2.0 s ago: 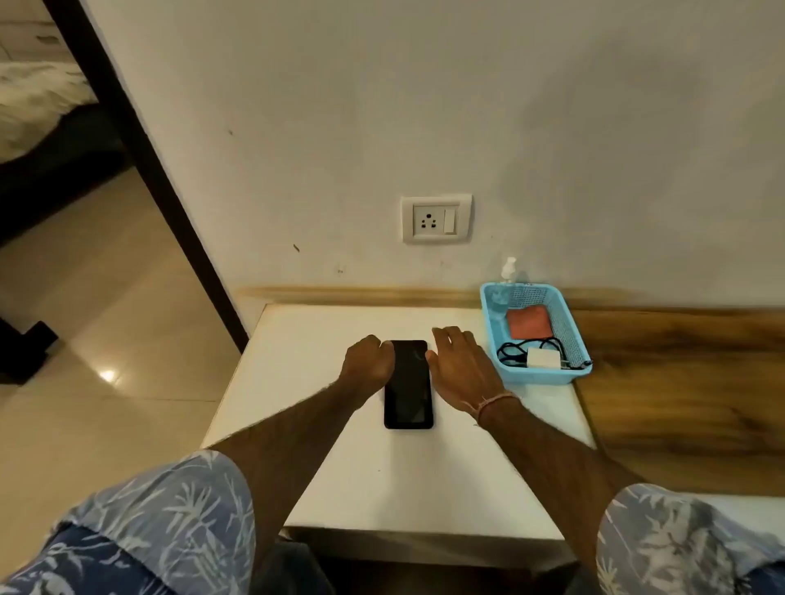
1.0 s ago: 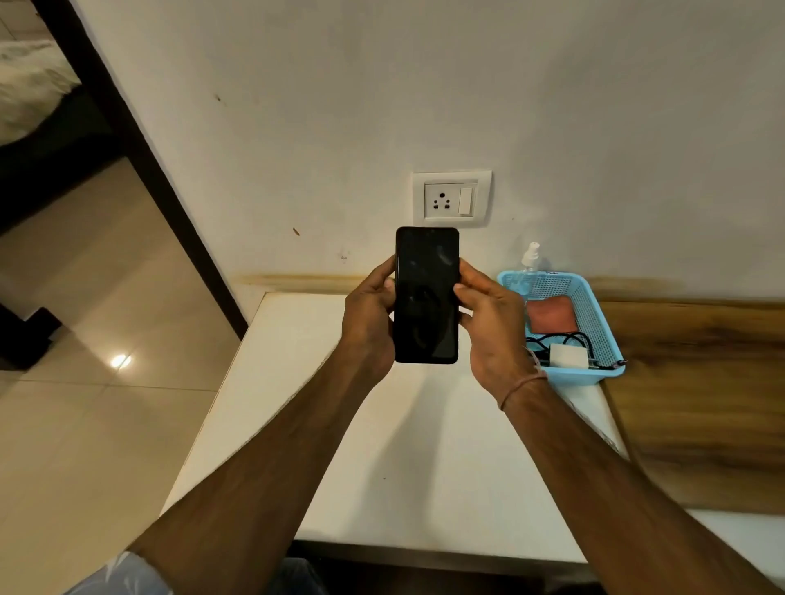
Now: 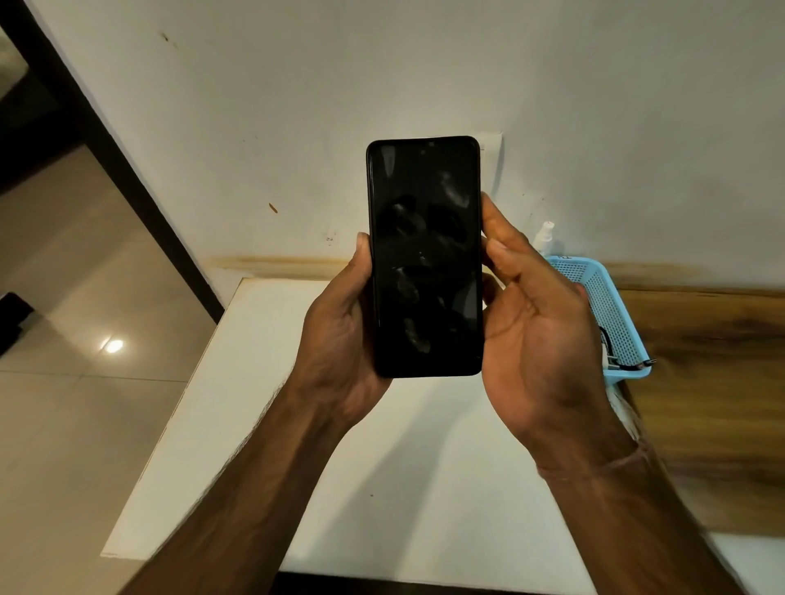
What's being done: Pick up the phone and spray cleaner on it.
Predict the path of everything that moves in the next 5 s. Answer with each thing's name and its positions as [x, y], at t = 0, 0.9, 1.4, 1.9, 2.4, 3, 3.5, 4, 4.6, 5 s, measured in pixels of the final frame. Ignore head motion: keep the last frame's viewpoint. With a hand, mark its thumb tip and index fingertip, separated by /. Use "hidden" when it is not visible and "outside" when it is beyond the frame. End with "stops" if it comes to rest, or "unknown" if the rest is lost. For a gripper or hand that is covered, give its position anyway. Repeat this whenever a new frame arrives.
black smartphone: [426, 256] [417, 314] [414, 319] [413, 321] [406, 317] [407, 317] [406, 313] [410, 313] [409, 311] [402, 308]
clear spray bottle with white nozzle: [541, 248] [541, 248] [541, 248] [542, 247] [476, 311] [500, 317] [471, 312] [454, 331] [462, 327] [444, 366]
left hand: [362, 247]/[419, 234] [378, 300]/[419, 294] [379, 306]/[420, 297] [376, 306]/[418, 299] [366, 305]/[411, 304] [363, 305]/[410, 309] [368, 300]/[407, 296] stops
right hand: [492, 245]/[470, 199] [461, 297]/[444, 273] [520, 260]/[562, 244] [527, 248]/[545, 229] [481, 271]/[426, 259] [514, 255]/[423, 277] [437, 302]/[471, 231] [433, 322]/[456, 255] [438, 316]/[460, 262] [420, 359]/[440, 297]

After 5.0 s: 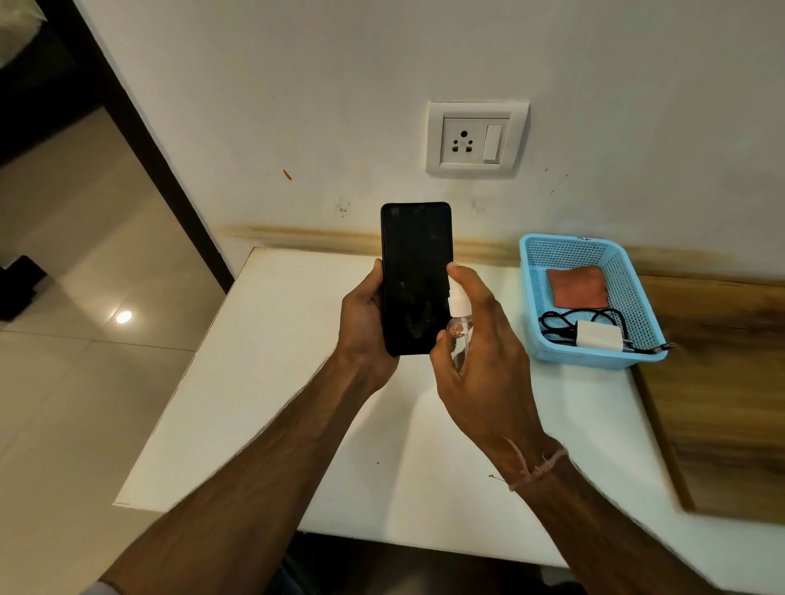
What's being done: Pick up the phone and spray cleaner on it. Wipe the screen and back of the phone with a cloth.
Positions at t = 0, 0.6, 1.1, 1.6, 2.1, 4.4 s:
clear spray bottle with white nozzle: [460, 335] [465, 343] [517, 273] [482, 266] stops
orange cleaning cloth: [578, 287] [578, 287] [578, 287] [578, 287] [578, 287] [456, 324]
right hand: [434, 330]/[459, 265] [440, 336]/[460, 279] [488, 279]/[521, 234] [455, 271]/[480, 249] [491, 276]/[521, 225] [461, 311]/[471, 284]

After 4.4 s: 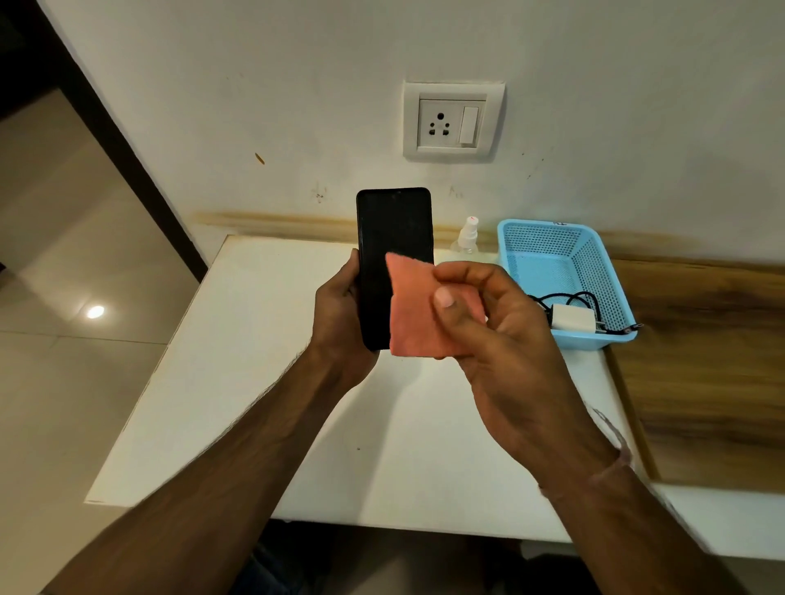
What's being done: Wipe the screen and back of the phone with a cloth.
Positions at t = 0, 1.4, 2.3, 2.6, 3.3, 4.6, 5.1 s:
black smartphone: [396, 267] [395, 275] [409, 282] [416, 279] [423, 291] [416, 285] [415, 284]
orange cleaning cloth: [429, 308] [423, 339] [444, 356] [449, 306] [440, 224] [461, 353] [469, 333]
left hand: [358, 256]/[398, 258] [361, 263]/[411, 265] [372, 262]/[427, 268] [379, 258]/[433, 263] [391, 263]/[437, 258] [382, 260]/[442, 271] [382, 257]/[441, 265]
right hand: [434, 294]/[445, 267] [455, 376]/[406, 335] [486, 395]/[425, 353] [465, 327]/[437, 296] [437, 257]/[401, 209] [491, 396]/[433, 347] [483, 379]/[434, 325]

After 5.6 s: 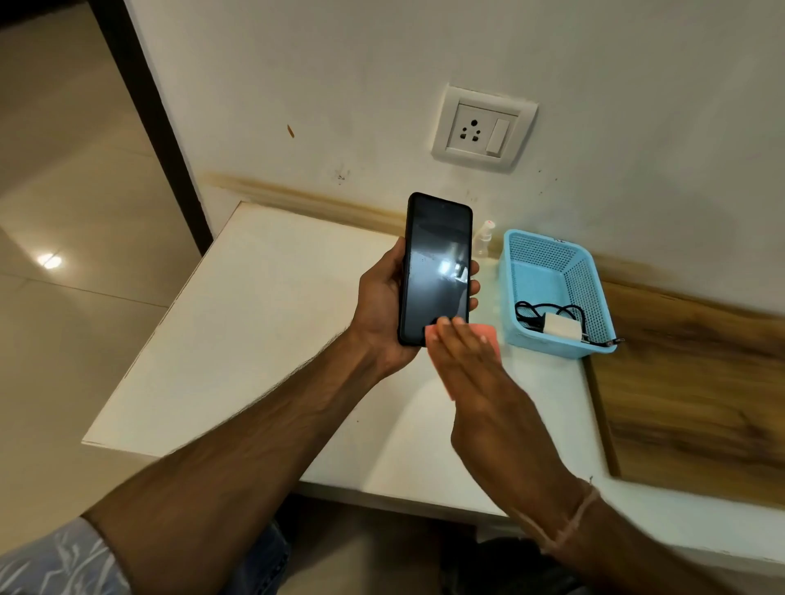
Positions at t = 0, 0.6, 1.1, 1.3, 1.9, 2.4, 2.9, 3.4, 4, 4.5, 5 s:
black smartphone: [435, 271] [439, 273] [438, 278] [435, 274] [437, 280] [435, 268] [438, 278] [435, 271] [431, 278] [440, 287] [433, 275]
orange cleaning cloth: [465, 353] [447, 361] [452, 238] [435, 340] [472, 244] [432, 312] [440, 253] [474, 270] [429, 355] [457, 209] [455, 284]
right hand: [483, 396]/[445, 333] [463, 414]/[423, 344] [445, 279]/[424, 220] [457, 384]/[418, 321] [442, 265]/[450, 217] [412, 340]/[408, 292] [410, 287]/[415, 238] [445, 290]/[458, 239] [399, 391]/[404, 338] [399, 220]/[440, 177] [421, 310]/[442, 251]

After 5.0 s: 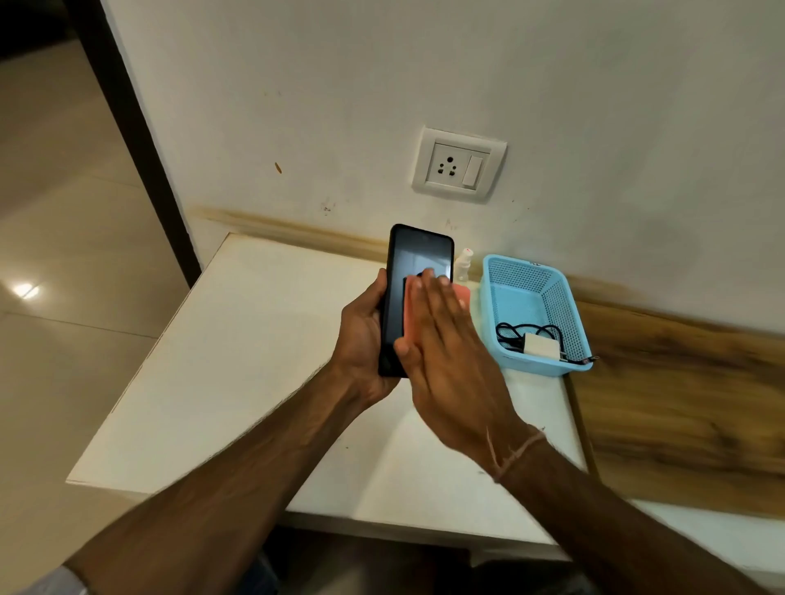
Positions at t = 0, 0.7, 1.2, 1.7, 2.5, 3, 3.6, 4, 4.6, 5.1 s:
black smartphone: [416, 302] [422, 309] [423, 309] [419, 309] [423, 319] [422, 317] [421, 317] [413, 301] [412, 303] [406, 301]
orange cleaning cloth: [435, 312] [449, 273] [454, 258] [454, 257] [442, 258] [428, 267] [425, 253] [414, 382] [423, 379] [432, 330]
left hand: [383, 276]/[429, 285] [396, 279]/[437, 282] [395, 281]/[434, 282] [388, 281]/[432, 282] [392, 290]/[436, 290] [392, 286]/[436, 284] [391, 290]/[435, 287] [385, 274]/[444, 292] [377, 276]/[437, 289] [367, 272]/[438, 285]
right hand: [404, 337]/[422, 280] [419, 291]/[439, 239] [419, 272]/[445, 226] [419, 270]/[448, 225] [394, 275]/[414, 227] [395, 294]/[409, 240] [387, 260]/[404, 216] [371, 422]/[392, 353] [439, 424]/[406, 352] [434, 339]/[429, 330]

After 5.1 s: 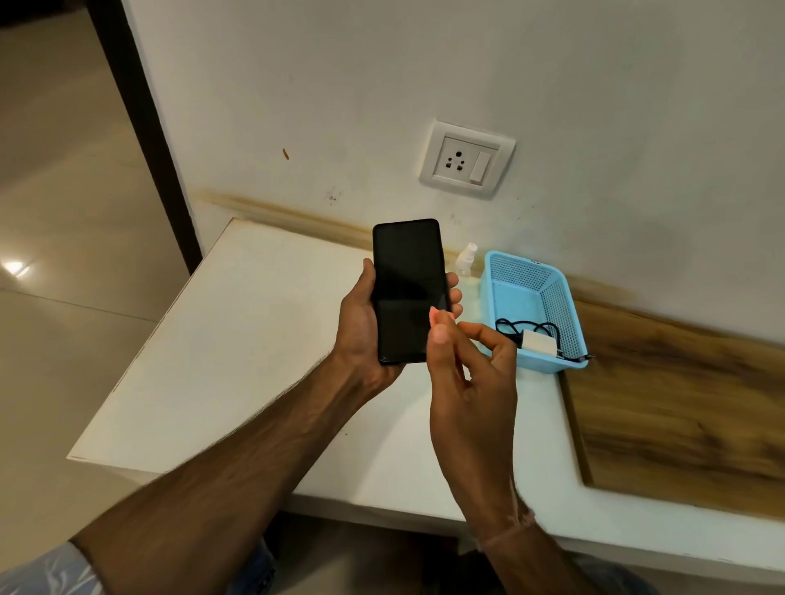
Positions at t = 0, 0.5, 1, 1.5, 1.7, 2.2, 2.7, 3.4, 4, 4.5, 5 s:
black smartphone: [411, 292] [418, 294] [421, 300] [417, 298] [418, 303] [426, 309] [423, 311] [408, 300] [407, 311] [408, 311] [401, 297]
orange cleaning cloth: [439, 320] [446, 355] [445, 274] [440, 281] [439, 250] [452, 288] [439, 384] [432, 342] [398, 343] [400, 353] [431, 415]
left hand: [374, 262]/[442, 278] [381, 268]/[422, 280] [387, 269]/[418, 282] [386, 265]/[418, 278] [386, 272]/[421, 285] [397, 272]/[428, 288] [395, 274]/[422, 294] [376, 266]/[417, 284] [382, 280]/[429, 300] [380, 279]/[433, 298] [368, 257]/[419, 267]
right hand: [441, 329]/[436, 320] [444, 322]/[471, 320] [448, 251]/[465, 260] [450, 252]/[457, 266] [453, 227]/[457, 240] [465, 254]/[472, 273] [443, 359]/[462, 379] [440, 320]/[450, 332] [415, 390]/[406, 340] [418, 409]/[410, 355] [462, 447]/[434, 397]

